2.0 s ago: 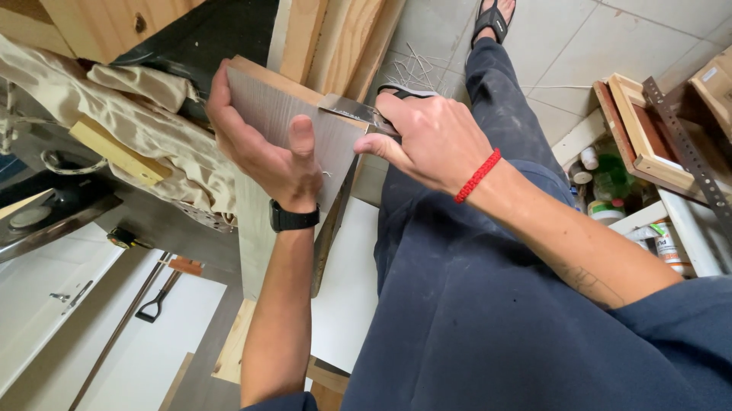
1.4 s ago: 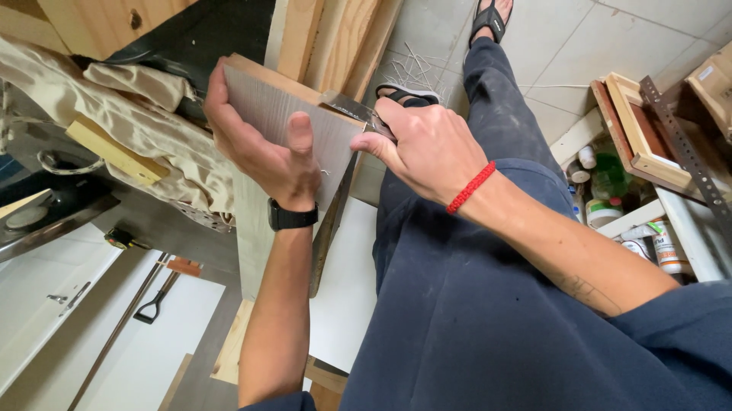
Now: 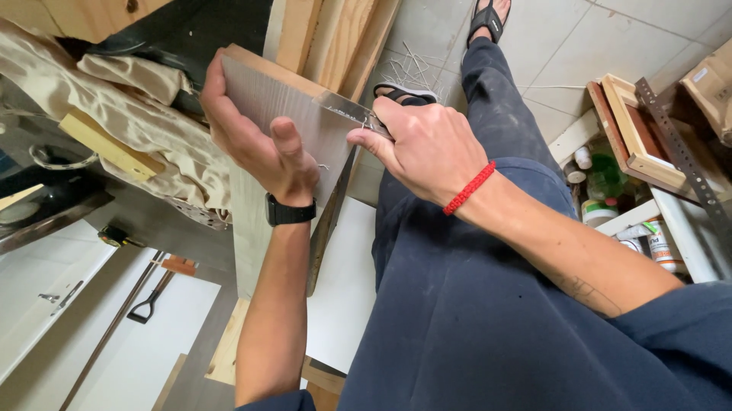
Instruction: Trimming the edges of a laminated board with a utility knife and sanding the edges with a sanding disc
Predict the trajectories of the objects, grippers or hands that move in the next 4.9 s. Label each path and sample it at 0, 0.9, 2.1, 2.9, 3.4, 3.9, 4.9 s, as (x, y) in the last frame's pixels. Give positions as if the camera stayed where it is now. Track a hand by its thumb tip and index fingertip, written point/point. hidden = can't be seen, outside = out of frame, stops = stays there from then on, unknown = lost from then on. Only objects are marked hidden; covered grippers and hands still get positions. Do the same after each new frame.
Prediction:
long grey wood-grain laminated board: (279, 176) (236, 261) (250, 333) (262, 285) (262, 280) outside outside
snap-off utility knife: (377, 123) (414, 125) (297, 299) (228, 235) (223, 221) outside outside
left hand: (278, 128)/(222, 58) (262, 148)/(209, 86) (276, 331)/(265, 324) (274, 316)/(283, 294) (271, 306)/(281, 290) outside/(174, 403) outside
right hand: (352, 139)/(399, 133) (368, 132)/(364, 126) (293, 289)/(284, 280) (244, 237)/(232, 222) (240, 231)/(235, 213) (130, 397)/(138, 399) outside

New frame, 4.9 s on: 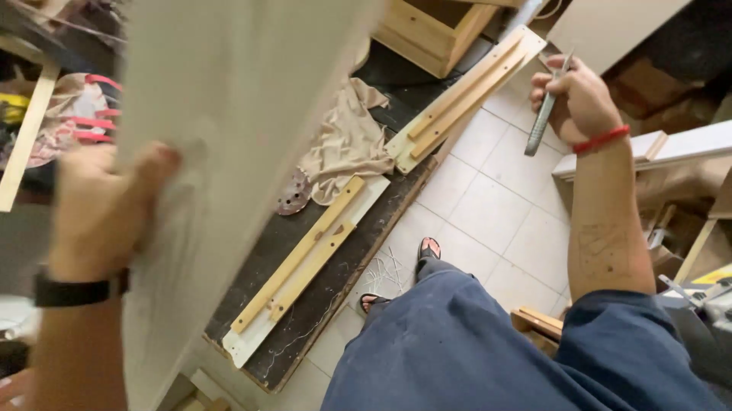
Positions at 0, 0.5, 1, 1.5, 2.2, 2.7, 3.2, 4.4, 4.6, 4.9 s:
long grey wood-grain laminated board: (229, 148) (386, 160) (392, 171) (390, 176) (427, 139) stops
snap-off utility knife: (549, 103) (551, 219) (511, 191) (478, 157) (486, 147) (516, 102) (510, 95) (512, 113) (501, 112) (496, 106)
left hand: (153, 144)/(145, 173) (369, 175)/(344, 187) (378, 178)/(355, 187) (370, 190)/(342, 191) (410, 131)/(391, 119) (470, 115)/(475, 85) (465, 108)/(477, 104) (468, 108)/(459, 95) stops
right hand: (551, 91)/(551, 69) (543, 214)/(546, 204) (501, 192)/(496, 182) (470, 162)/(464, 153) (477, 147)/(472, 144) (523, 114)/(516, 93) (514, 98)/(506, 94) (523, 119)/(506, 110) (502, 111)/(498, 113) (500, 105)/(490, 107)

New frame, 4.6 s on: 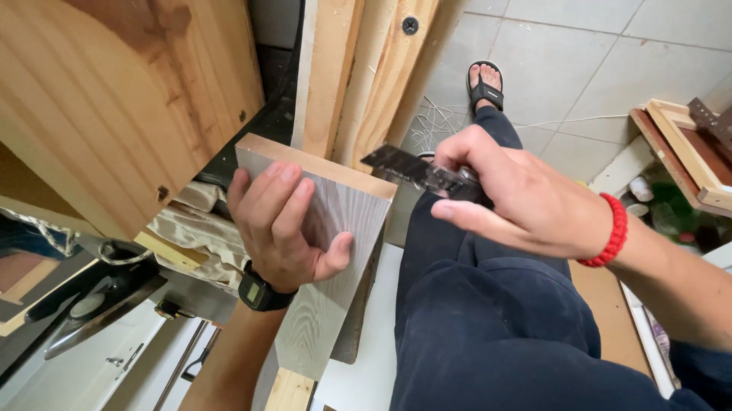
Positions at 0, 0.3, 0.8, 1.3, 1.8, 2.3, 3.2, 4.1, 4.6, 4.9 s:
snap-off utility knife: (446, 182) (426, 179) (415, 173) (409, 173) (406, 178) (406, 180) (409, 184) (413, 188) (413, 198) (427, 184)
left hand: (348, 239)/(308, 188) (344, 236)/(305, 186) (342, 234)/(305, 184) (342, 232)/(308, 184) (343, 232)/(311, 183) (346, 233)/(301, 181) stops
right hand: (441, 210)/(443, 172) (430, 193)/(413, 168) (394, 205)/(430, 170) (390, 204)/(427, 170) (385, 209)/(427, 177) (385, 209)/(433, 179) (378, 215)/(432, 191) (378, 217)/(442, 203) (384, 216)/(441, 209) (383, 215)/(459, 204)

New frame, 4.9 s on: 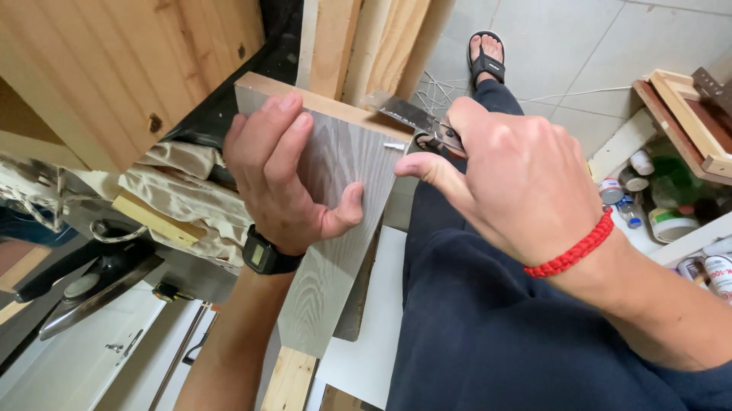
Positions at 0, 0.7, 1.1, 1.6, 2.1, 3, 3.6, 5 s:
long grey wood-grain laminated board: (324, 234) (339, 212) (342, 213) (339, 207) (336, 206) (336, 199) (320, 236) (317, 340)
snap-off utility knife: (444, 134) (480, 130) (440, 146) (439, 134) (435, 131) (435, 124) (548, 157) (391, 393)
left hand: (357, 187)/(304, 125) (353, 189)/(324, 147) (371, 209)/(381, 174) (373, 208)/(374, 162) (372, 206)/(374, 160) (372, 206)/(377, 157) (378, 206)/(389, 148) (308, 343)/(284, 351)
right hand: (397, 169)/(478, 154) (460, 158)/(466, 111) (458, 144)/(440, 120) (457, 127)/(440, 115) (450, 122)/(437, 116) (451, 121)/(438, 109) (538, 167)/(530, 145) (389, 397)/(390, 385)

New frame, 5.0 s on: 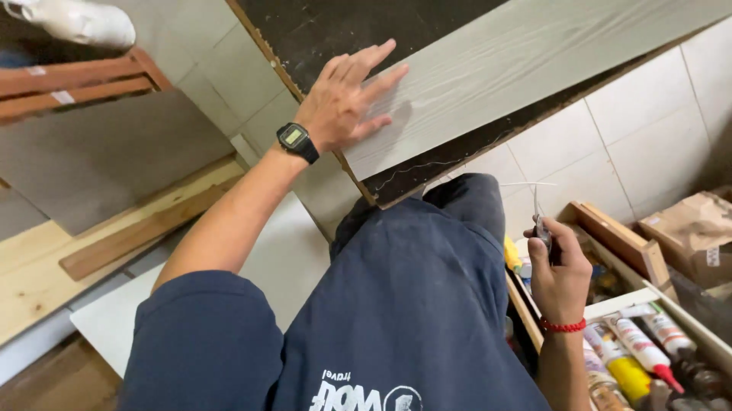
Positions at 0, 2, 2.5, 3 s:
long grey wood-grain laminated board: (549, 63) hidden (412, 118) (405, 125)
snap-off utility knife: (541, 232) (368, 200) (393, 191) (370, 200)
right hand: (536, 237)/(542, 221) (352, 177)/(367, 178) (376, 172)/(390, 174) (353, 179)/(366, 182)

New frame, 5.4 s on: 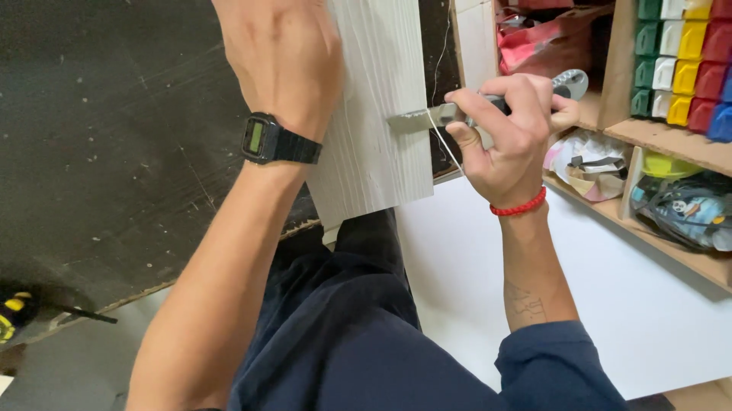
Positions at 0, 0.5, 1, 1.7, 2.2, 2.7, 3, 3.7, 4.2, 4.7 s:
long grey wood-grain laminated board: (377, 69) (353, 12) outside outside outside outside outside outside outside outside
snap-off utility knife: (489, 105) outside outside hidden hidden hidden hidden (505, 111) outside (19, 133)
left hand: outside outside outside outside (398, 3)/outside outside (361, 36)/outside (403, 3)/outside (406, 185)/(437, 110) (395, 219)/(414, 212)
right hand: (454, 126)/(449, 100) (444, 22)/outside outside unknown

